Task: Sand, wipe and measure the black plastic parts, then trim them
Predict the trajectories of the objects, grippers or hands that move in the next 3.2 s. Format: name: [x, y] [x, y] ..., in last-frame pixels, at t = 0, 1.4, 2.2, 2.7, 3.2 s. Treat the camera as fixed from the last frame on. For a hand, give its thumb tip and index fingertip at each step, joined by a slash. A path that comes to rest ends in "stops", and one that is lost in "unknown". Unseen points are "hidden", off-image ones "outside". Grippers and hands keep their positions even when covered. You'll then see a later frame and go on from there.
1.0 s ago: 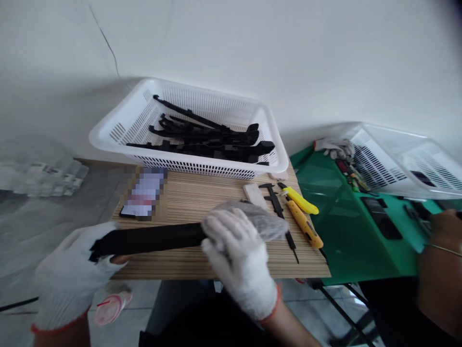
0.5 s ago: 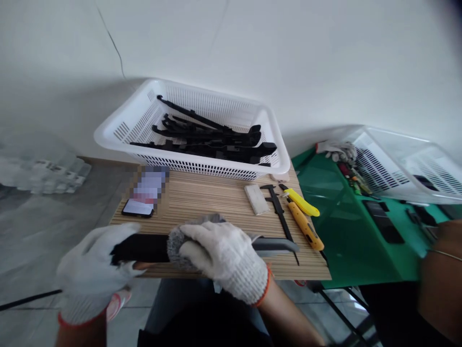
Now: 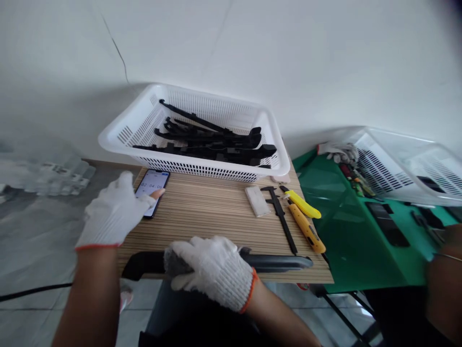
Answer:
long black plastic part: [217, 261] [222, 255] [220, 244] [211, 240] [207, 243]
gray wiping cloth: [177, 260] [179, 256] [152, 242] [190, 233] [261, 223]
right hand: [166, 285]/[178, 254] [168, 285]/[178, 246] [141, 250]/[160, 238] [178, 240]/[184, 233] [258, 235]/[254, 229]

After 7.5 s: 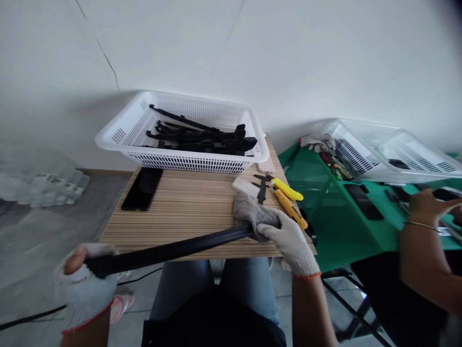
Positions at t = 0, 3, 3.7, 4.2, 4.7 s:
long black plastic part: [188, 248] [126, 145] [196, 169] [197, 175] [198, 176]
gray wiping cloth: [254, 216] [222, 188] stops
black caliper: [262, 191] [253, 195] [245, 205] stops
right hand: [257, 224]/[258, 212] [248, 201]/[255, 194] [267, 192]/[267, 187] [276, 185]/[274, 178] [256, 161]/[260, 155]

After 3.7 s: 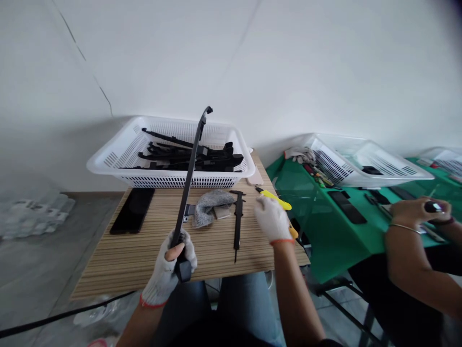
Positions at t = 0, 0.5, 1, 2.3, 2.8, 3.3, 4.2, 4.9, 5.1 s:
long black plastic part: [188, 188] [189, 193] [190, 195] [186, 198] [188, 202] stops
black caliper: [238, 220] [238, 220] [238, 220] [238, 220] [238, 207] [278, 201] [205, 179] [199, 177] [200, 177]
left hand: [189, 241]/[184, 243] [190, 242]/[185, 243] [187, 243]/[184, 246] [181, 245]/[184, 244] [176, 242]/[180, 234] [201, 246]/[204, 242] [205, 244]/[207, 258] [208, 245]/[203, 256] [209, 245]/[204, 254]
right hand: [258, 205]/[257, 200] [266, 197]/[263, 191] [245, 175]/[249, 170] [249, 179]/[251, 187] [237, 219]/[243, 218] [272, 214]/[268, 222] [205, 187]/[200, 186] [198, 185]/[200, 186] [197, 183]/[203, 192]

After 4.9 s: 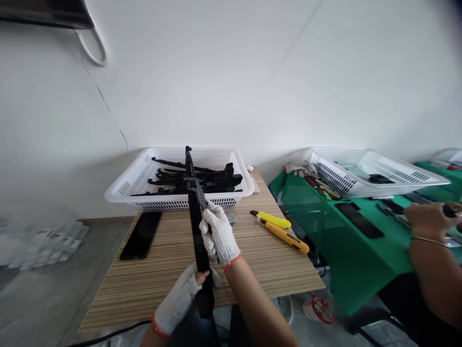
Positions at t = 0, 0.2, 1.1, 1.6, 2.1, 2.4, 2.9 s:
long black plastic part: [196, 225] [196, 225] [197, 222] [196, 222] [196, 221] [196, 221] [172, 191]
black caliper: [202, 200] [203, 200] [226, 219] [211, 255] [217, 250] [229, 243] [251, 236]
left hand: [213, 268]/[209, 280] [214, 268]/[210, 278] [212, 268]/[221, 276] [217, 264]/[222, 271] [215, 267]/[220, 276] [211, 266]/[218, 266] [190, 250]/[186, 242]
right hand: [202, 208]/[204, 208] [201, 206]/[207, 213] [229, 237]/[225, 219] [219, 270]/[217, 267] [224, 268]/[213, 266] [237, 259]/[233, 241] [256, 252]/[254, 239]

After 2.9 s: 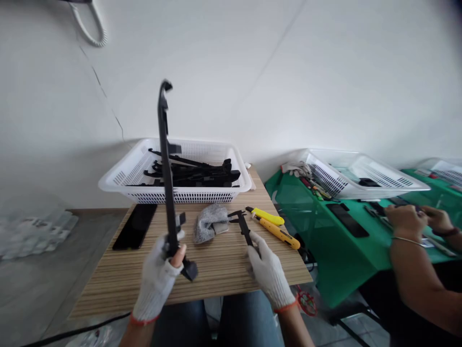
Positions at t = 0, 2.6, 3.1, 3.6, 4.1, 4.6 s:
long black plastic part: [182, 160] [185, 158] [185, 158] [185, 153] [186, 146] [186, 131]
black caliper: [245, 231] [239, 239] stops
left hand: [185, 241]/[181, 234] [166, 159]/[163, 153] [163, 160]/[161, 154] [162, 153]/[159, 147] [164, 146]/[161, 139] [161, 133]/[164, 126]

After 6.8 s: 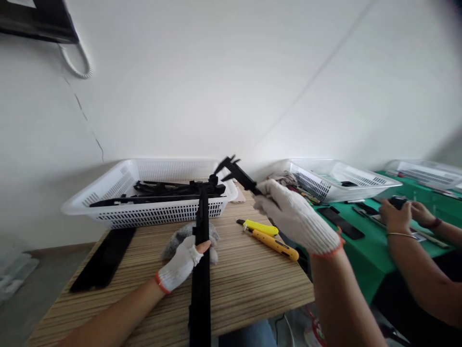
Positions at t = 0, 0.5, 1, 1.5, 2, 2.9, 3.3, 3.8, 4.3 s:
long black plastic part: [201, 265] [205, 252] [203, 250] [202, 249] [201, 247] [209, 250] [204, 244] stops
black caliper: [245, 180] [219, 167] [217, 186] [214, 187] [214, 187] [205, 176] [220, 177] [214, 189] [214, 190]
left hand: [215, 240]/[211, 253] [217, 244]/[214, 261] [215, 243]/[213, 261] [214, 243]/[211, 261] [214, 242]/[210, 262] [219, 253]/[212, 263] [215, 246]/[208, 259] stops
right hand: [257, 200]/[255, 203] [229, 161]/[230, 179] [225, 177]/[226, 186] [224, 173]/[224, 161] [225, 171]/[227, 180] [201, 180]/[211, 183] [221, 183]/[221, 179] [221, 189]/[219, 187] [221, 180]/[221, 182]

